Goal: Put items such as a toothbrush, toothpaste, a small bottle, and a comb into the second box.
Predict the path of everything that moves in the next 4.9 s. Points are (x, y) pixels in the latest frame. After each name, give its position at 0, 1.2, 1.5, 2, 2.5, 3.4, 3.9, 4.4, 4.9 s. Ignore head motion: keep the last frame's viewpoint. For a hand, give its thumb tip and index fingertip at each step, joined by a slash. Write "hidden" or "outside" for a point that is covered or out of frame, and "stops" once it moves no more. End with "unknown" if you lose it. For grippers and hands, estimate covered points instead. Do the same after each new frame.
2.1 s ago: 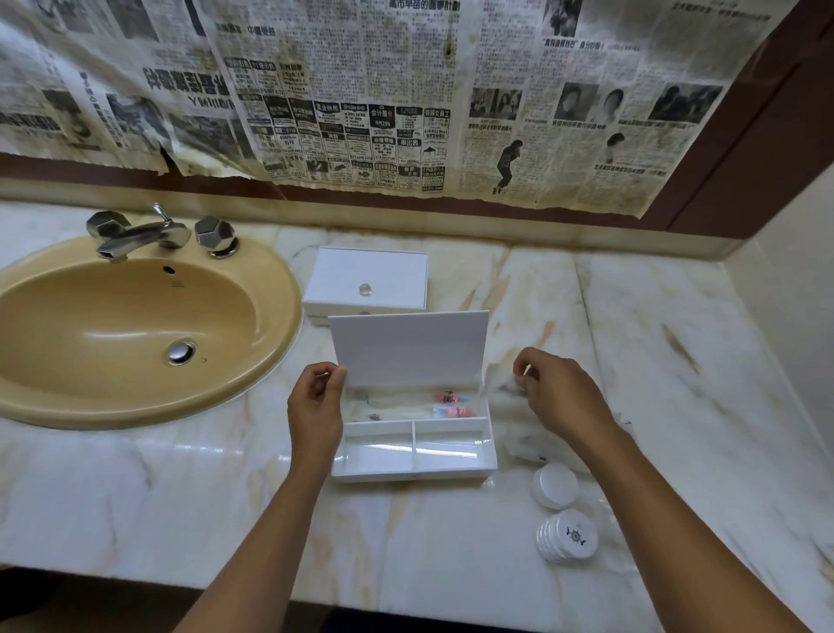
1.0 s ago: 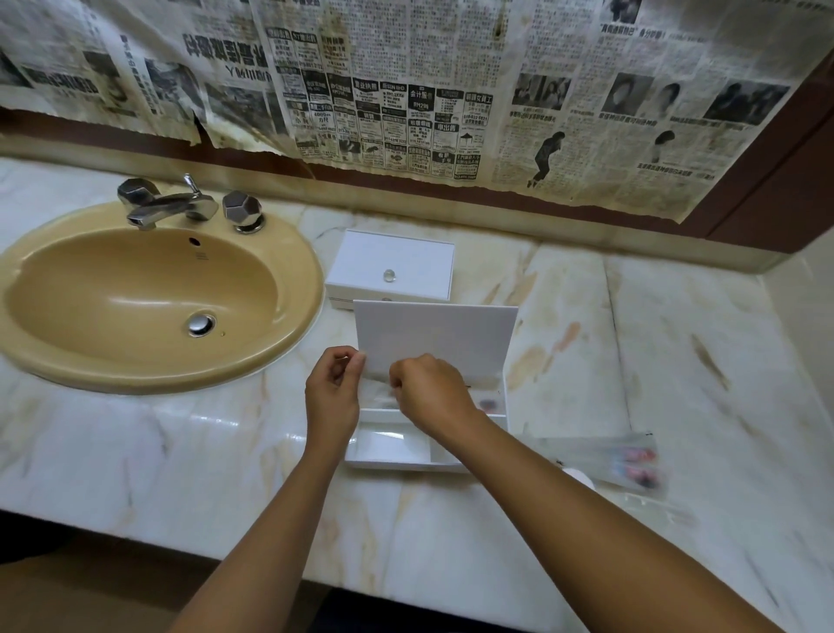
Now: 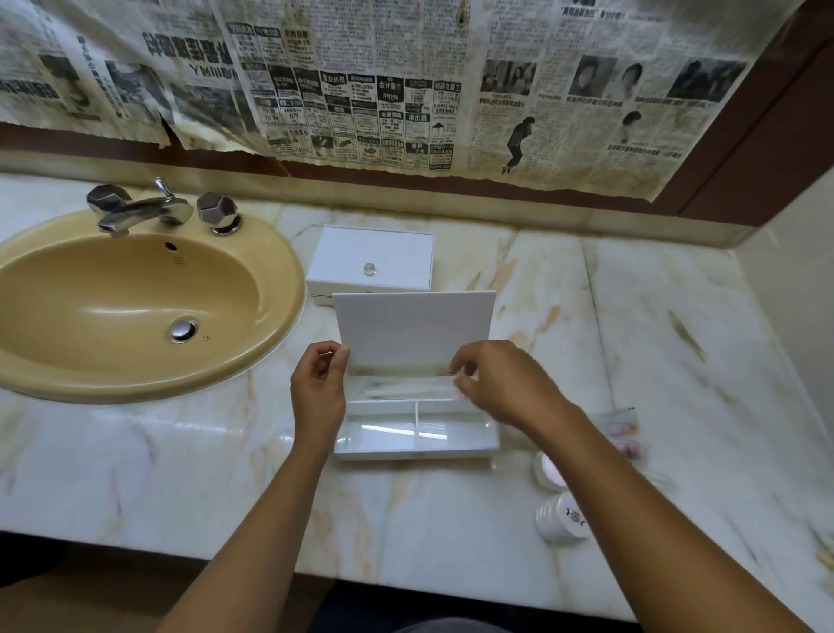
wrapped toothbrush and toothpaste kit: (610, 423) (519, 353) (444, 299) (453, 375) (458, 375) (401, 381) (419, 381) stops
wrapped toothbrush and toothpaste kit: (625, 449) (625, 449) (625, 449) (625, 449) (625, 449) (625, 449) (625, 449) (546, 420) (474, 335)
right hand: (457, 376)/(450, 368) (528, 357)/(521, 363) (436, 304)/(433, 296) (382, 365)/(373, 368) (371, 375)/(380, 371) (418, 378)/(425, 368) (548, 415)/(528, 395) (551, 409)/(536, 414) (477, 324)/(467, 330)

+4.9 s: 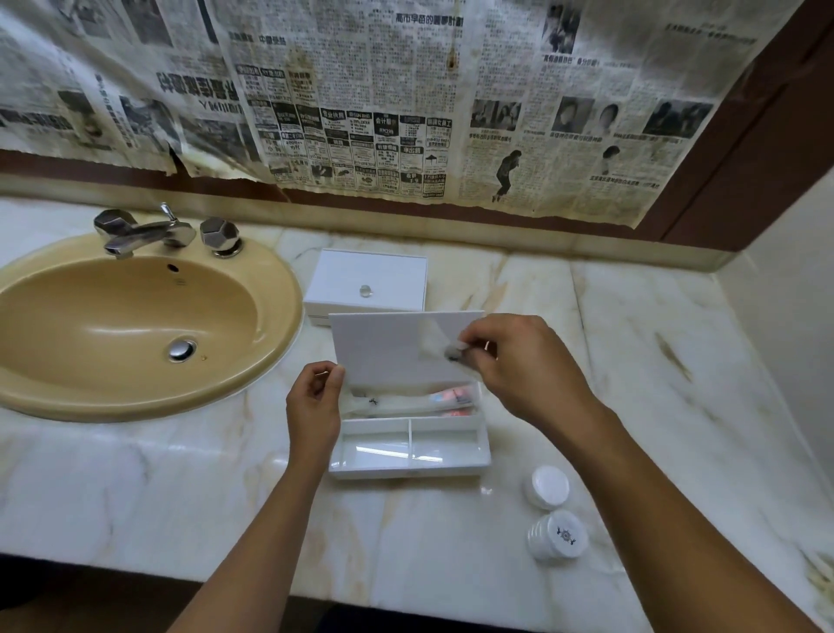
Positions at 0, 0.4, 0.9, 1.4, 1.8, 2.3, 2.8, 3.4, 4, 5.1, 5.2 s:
wrapped toothbrush and toothpaste kit: (456, 352) (370, 374) (452, 396) (388, 401) (405, 399) stops
round white wrapped soap: (550, 484) (550, 484) (550, 484) (550, 484) (550, 484) (541, 482) (534, 481) (501, 424) (515, 422) stops
round white wrapped soap: (566, 534) (566, 534) (566, 534) (566, 534) (566, 534) (566, 534) (566, 534) (566, 534) (566, 534) (503, 480) (508, 475)
stack of round white wrapped soaps: (546, 539) (546, 539) (546, 539) (546, 539) (546, 539) (546, 539) (546, 539) (546, 539) (546, 539) (498, 488) (500, 484)
right hand: (467, 344)/(457, 349) (391, 375)/(379, 376) (378, 394)/(379, 387) (370, 407)/(407, 407) (379, 413)/(411, 414) (502, 426)/(501, 399) (530, 491)/(523, 464) (502, 438)/(495, 416) (523, 458)/(538, 431) (496, 486)/(488, 454) (493, 481)/(494, 452)

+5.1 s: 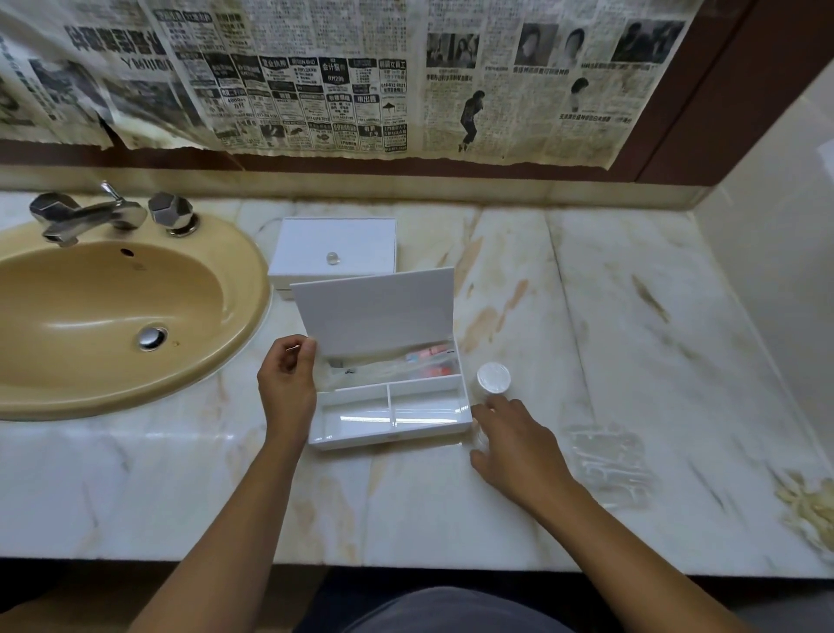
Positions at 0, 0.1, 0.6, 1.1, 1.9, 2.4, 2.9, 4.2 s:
round white wrapped soap: (494, 377) (494, 377) (494, 377) (494, 377) (495, 377) (403, 373) hidden (328, 423)
bunch of clear-wrapped floss picks: (609, 466) (609, 466) (600, 456) (573, 419) (548, 410) stops
right hand: (479, 440)/(469, 411) (475, 437)/(474, 408) (573, 438)/(565, 428) (522, 385)/(515, 381) (486, 392)/(484, 355) (396, 388)/(399, 369) (340, 421)/(348, 421) (481, 368)/(477, 344)

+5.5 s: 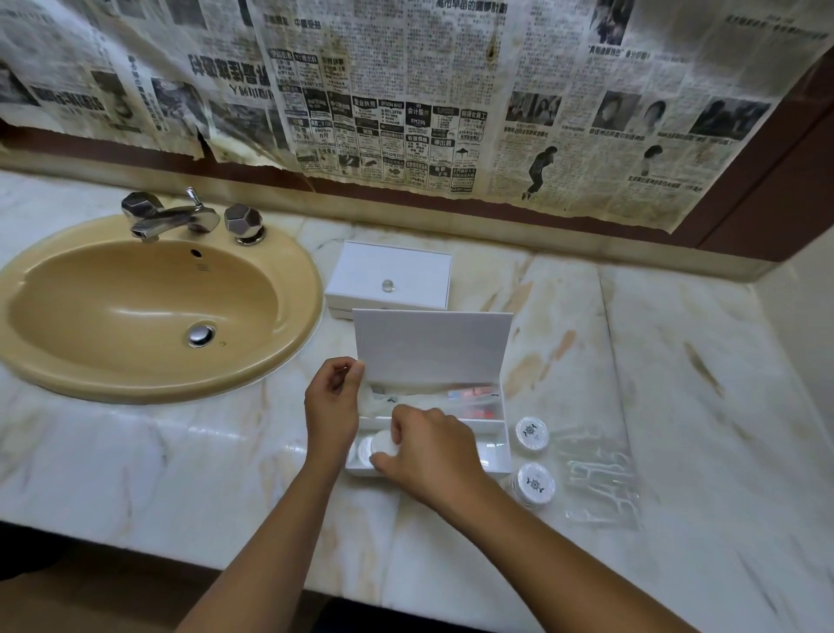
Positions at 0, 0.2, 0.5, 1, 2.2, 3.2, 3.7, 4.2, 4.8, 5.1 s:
round white wrapped soap: (532, 432) (532, 432) (532, 432) (532, 432) (528, 426) (370, 446) (363, 448) (374, 450) stops
right hand: (376, 448)/(398, 435) (371, 442)/(392, 437) (358, 441)/(389, 438) (371, 426)/(380, 427) (525, 430)/(520, 401) (362, 441)/(375, 437) (356, 442)/(370, 445) (445, 381)/(453, 391) (512, 432)/(512, 401) (516, 430)/(512, 399)

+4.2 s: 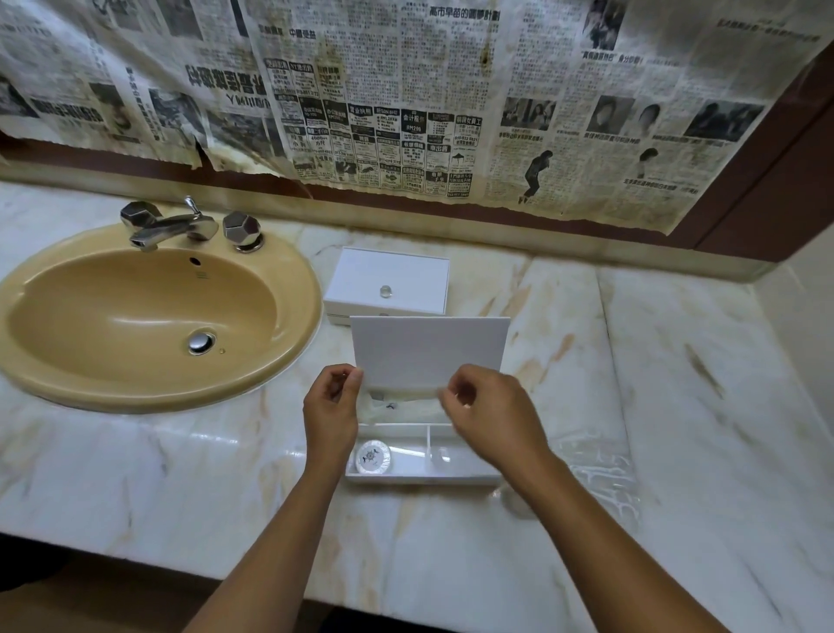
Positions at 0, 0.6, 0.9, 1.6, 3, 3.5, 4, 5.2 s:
round white wrapped soap: (525, 433) (521, 429) (522, 428) (402, 430) (372, 455) (372, 455) (372, 455) hidden
round white wrapped soap: hidden hidden hidden (526, 442) (526, 442) (521, 430) (522, 397) (367, 453)
right hand: (443, 387)/(451, 397) (511, 437)/(511, 405) (515, 435)/(511, 403) (386, 430)/(399, 422) (507, 383)/(505, 374) (516, 435)/(514, 407) (507, 396)/(513, 370) (362, 443)/(379, 448)

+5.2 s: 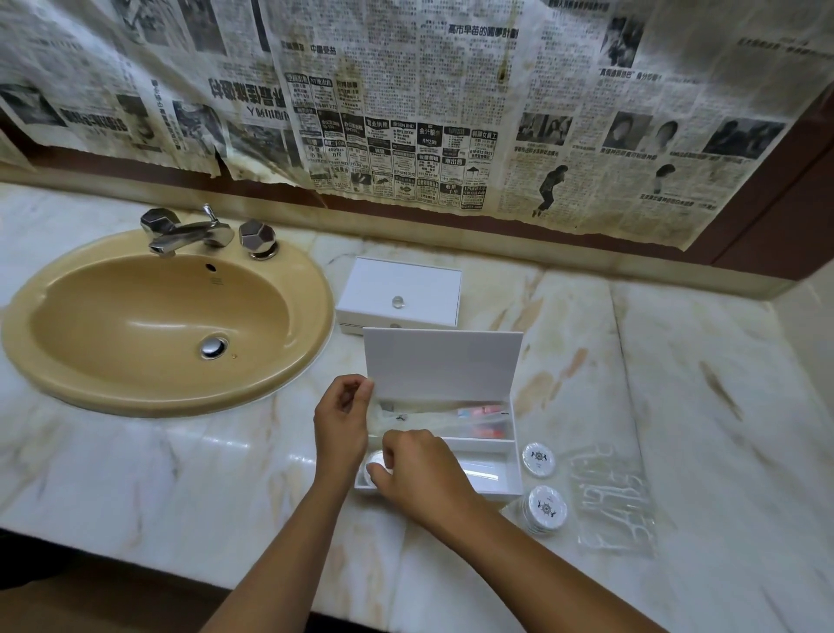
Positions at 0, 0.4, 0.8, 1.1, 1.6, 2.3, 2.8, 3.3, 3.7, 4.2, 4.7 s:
round white wrapped soap: (538, 458) (538, 458) (538, 458) (530, 451) (533, 413) (379, 464) stops
round white wrapped soap: (547, 506) (547, 506) (547, 506) (547, 506) (547, 506) (547, 506) (547, 506) (547, 506) (547, 506) (543, 478) (413, 463)
right hand: (373, 455)/(389, 461) (399, 438)/(409, 443) (536, 415)/(528, 395) (516, 465)/(521, 431) (512, 417)/(525, 393) (375, 456)/(387, 446) (370, 455)/(382, 447) (497, 447)/(501, 415) (525, 497)/(528, 453) (525, 482)/(526, 453) (398, 461)/(411, 445)

